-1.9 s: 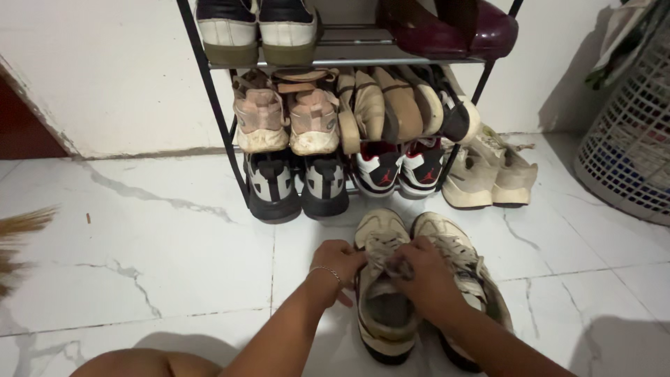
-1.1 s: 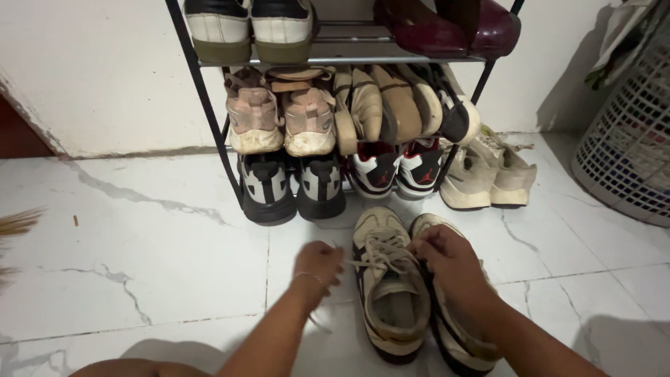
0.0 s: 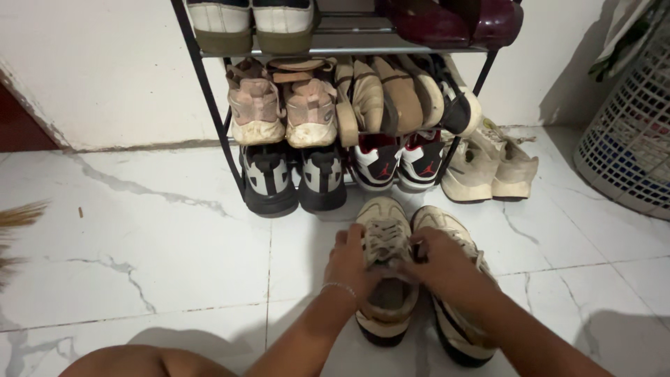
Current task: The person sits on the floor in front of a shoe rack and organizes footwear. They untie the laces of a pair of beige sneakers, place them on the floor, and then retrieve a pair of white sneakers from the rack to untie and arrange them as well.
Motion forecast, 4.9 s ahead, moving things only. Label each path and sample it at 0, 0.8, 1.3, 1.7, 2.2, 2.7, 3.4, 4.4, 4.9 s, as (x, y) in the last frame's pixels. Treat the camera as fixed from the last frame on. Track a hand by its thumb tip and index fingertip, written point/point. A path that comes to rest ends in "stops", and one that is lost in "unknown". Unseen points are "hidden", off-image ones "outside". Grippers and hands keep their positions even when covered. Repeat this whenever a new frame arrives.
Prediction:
left hand: (379, 270)/(366, 233) (378, 269)/(366, 235) (382, 280)/(362, 246) (378, 269)/(356, 241) (379, 288)/(354, 245) (394, 262)/(386, 241) (403, 244)/(388, 221) (384, 190)/(385, 211) (393, 206)/(394, 206)
right hand: (400, 266)/(414, 245) (410, 248)/(425, 237) (397, 259)/(402, 258) (395, 250)/(402, 252) (406, 247)/(399, 243) (433, 271)/(425, 279) (433, 206)/(408, 211) (420, 192)/(400, 200) (413, 201)/(406, 205)

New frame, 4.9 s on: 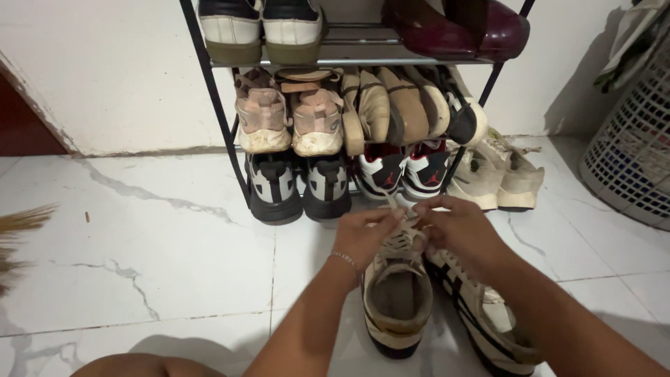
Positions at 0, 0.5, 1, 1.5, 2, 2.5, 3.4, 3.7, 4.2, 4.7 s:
left hand: (402, 214)/(403, 214) (402, 223)/(397, 226) (370, 211)/(373, 220) (331, 248)/(314, 245) (370, 262)/(368, 263) (392, 236)/(394, 239) (400, 247)/(397, 241) (398, 243)/(396, 242) (396, 251)/(404, 250) (392, 250)/(383, 248)
right hand: (422, 210)/(415, 213) (430, 196)/(427, 205) (439, 224)/(433, 233) (459, 250)/(468, 237) (429, 265)/(430, 270) (419, 237)/(411, 242) (406, 248)/(401, 246) (408, 244)/(401, 246) (405, 247)/(401, 253) (408, 258)/(406, 253)

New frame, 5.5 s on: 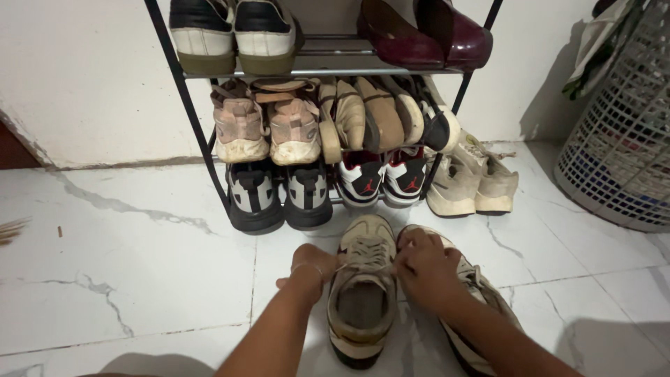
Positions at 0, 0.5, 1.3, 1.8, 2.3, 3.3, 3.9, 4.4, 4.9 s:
beige sneaker with black stripes: (363, 289) (366, 284) (330, 274) stops
beige sneaker with black stripes: (461, 295) (461, 295) (441, 303) (452, 303) (448, 307) (444, 305) (452, 308) stops
left hand: (349, 257)/(327, 266) (354, 258)/(335, 234) (430, 279)/(414, 264) (427, 263)/(420, 258) (434, 272)/(436, 256) (417, 307)/(403, 274) (435, 299)/(413, 245) (421, 283)/(408, 260) (418, 282)/(434, 255)
right hand: (396, 273)/(398, 268) (478, 249)/(486, 238) (441, 281)/(453, 271) (465, 281)/(454, 285) (474, 301)/(461, 297) (424, 289)/(424, 271) (467, 272)/(467, 272) (455, 285)/(459, 267) (451, 283)/(456, 277)

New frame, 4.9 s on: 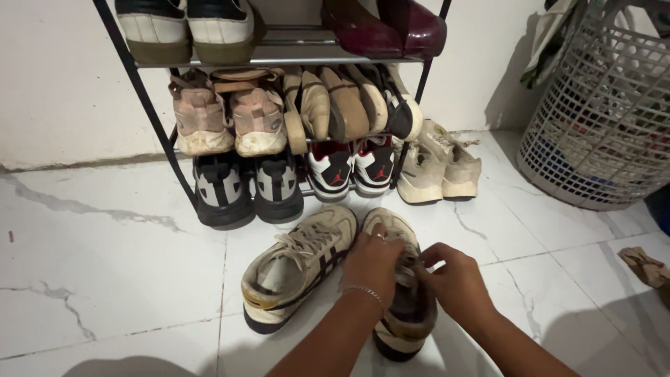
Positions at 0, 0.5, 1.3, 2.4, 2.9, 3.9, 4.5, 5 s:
left hand: (386, 270)/(401, 243) (386, 276)/(390, 269) (385, 285)/(387, 278) (386, 289)/(387, 282) (384, 288)/(373, 272) (393, 279)/(397, 263) (402, 252)/(399, 254) (383, 231)/(392, 241)
right hand: (418, 269)/(423, 264) (427, 258)/(433, 260) (400, 247)/(398, 243) (410, 300)/(413, 305) (386, 276)/(391, 270) (425, 297)/(406, 263) (431, 255)/(422, 254) (453, 246)/(441, 250)

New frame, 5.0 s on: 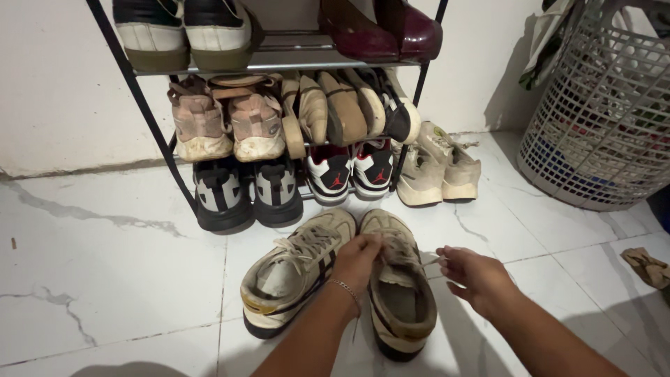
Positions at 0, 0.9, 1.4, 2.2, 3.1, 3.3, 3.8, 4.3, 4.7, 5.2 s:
left hand: (379, 235)/(389, 245) (396, 189)/(393, 206) (410, 245)/(416, 237) (366, 235)/(360, 243) (377, 257)/(371, 255) (374, 259)/(369, 260) (397, 249)/(395, 248) (406, 259)/(396, 246) (408, 263)/(403, 253) (406, 261)/(404, 258)
right hand: (450, 249)/(439, 254) (430, 217)/(410, 232) (430, 213)/(415, 232) (446, 247)/(443, 255) (426, 267)/(422, 269) (431, 269)/(423, 275) (427, 245)/(416, 248) (427, 256)/(417, 252) (412, 260)/(406, 266) (415, 255)/(409, 266)

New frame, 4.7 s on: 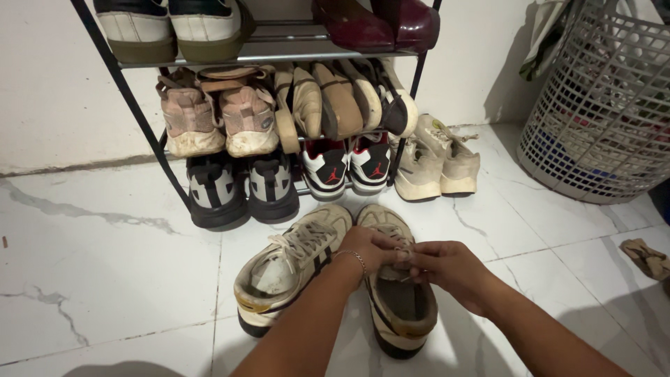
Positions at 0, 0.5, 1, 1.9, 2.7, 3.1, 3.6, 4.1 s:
beige sneaker with black stripes: (290, 267) (290, 267) (290, 267) (290, 267) (302, 264) (293, 286) (304, 259) (304, 259)
beige sneaker with black stripes: (397, 282) (395, 283) (393, 283) (388, 284) (392, 278) (388, 294) (395, 267) (395, 267)
left hand: (405, 259)/(400, 248) (403, 257)/(400, 254) (389, 263)/(389, 260) (382, 252)/(354, 241) (287, 330)/(281, 283) (273, 343)/(266, 320) (356, 116)/(348, 85) (409, 57)/outside
right hand: (409, 256)/(403, 262) (411, 250)/(406, 262) (411, 262)/(408, 252) (406, 263)/(413, 260) (390, 353)/(413, 312) (393, 296)/(407, 276) (442, 42)/(460, 30) (428, 5)/(422, 37)

